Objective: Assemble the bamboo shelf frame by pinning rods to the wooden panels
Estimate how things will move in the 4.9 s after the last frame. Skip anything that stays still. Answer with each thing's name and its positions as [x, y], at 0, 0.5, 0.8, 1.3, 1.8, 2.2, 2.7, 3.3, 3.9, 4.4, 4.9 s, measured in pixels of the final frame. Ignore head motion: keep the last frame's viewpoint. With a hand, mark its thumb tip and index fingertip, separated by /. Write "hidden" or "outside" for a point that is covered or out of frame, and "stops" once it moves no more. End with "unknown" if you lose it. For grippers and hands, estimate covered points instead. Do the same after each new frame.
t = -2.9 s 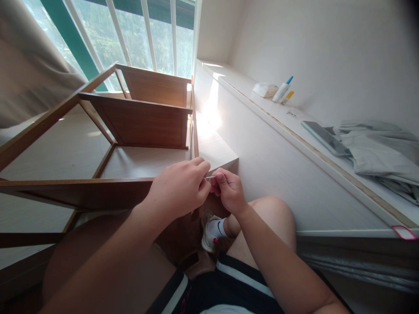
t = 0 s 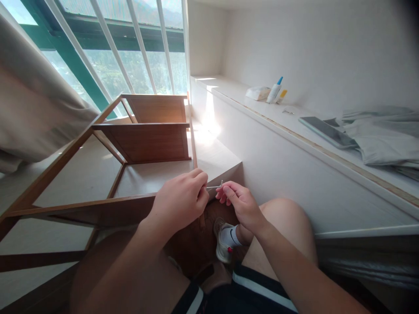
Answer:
right hand: [225, 186]/[217, 192] [221, 187]/[216, 189] [219, 187]/[215, 195] [221, 184]/[217, 198] [219, 183]/[221, 200] [218, 184]/[218, 200] [222, 183]/[222, 197] [219, 187]/[215, 196] [219, 188]/[212, 193] [218, 186]/[213, 194] [218, 186]/[216, 201]

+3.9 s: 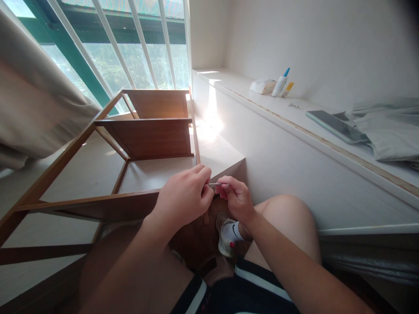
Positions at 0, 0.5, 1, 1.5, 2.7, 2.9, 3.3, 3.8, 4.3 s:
right hand: [223, 184]/[216, 188] [222, 182]/[216, 189] [223, 182]/[220, 197] [222, 181]/[220, 196] [222, 185]/[216, 193] [221, 183]/[218, 197] [221, 180]/[221, 198] [220, 179]/[226, 198] [222, 179]/[224, 196]

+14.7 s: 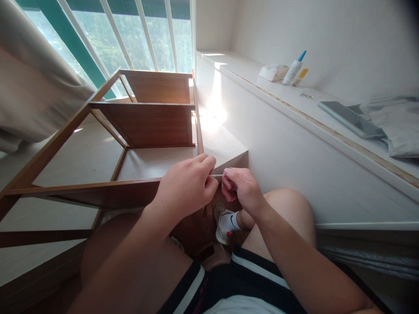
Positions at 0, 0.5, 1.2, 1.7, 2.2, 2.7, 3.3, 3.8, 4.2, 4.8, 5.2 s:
right hand: [224, 169]/[229, 189] [225, 171]/[223, 187] [225, 174]/[216, 183] [225, 170]/[222, 191] [222, 169]/[228, 190] [223, 170]/[229, 191] [223, 170]/[230, 191] [223, 169]/[231, 188] [225, 168]/[232, 187] [224, 172]/[223, 188] [224, 176]/[219, 189]

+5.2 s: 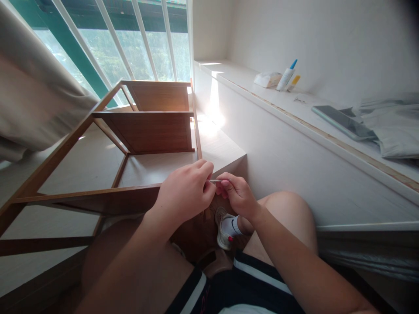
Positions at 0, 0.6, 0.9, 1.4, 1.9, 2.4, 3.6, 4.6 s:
right hand: [223, 180]/[219, 193] [223, 173]/[221, 196] [221, 174]/[225, 196] [222, 175]/[222, 193] [222, 175]/[220, 196] [220, 175]/[226, 196] stops

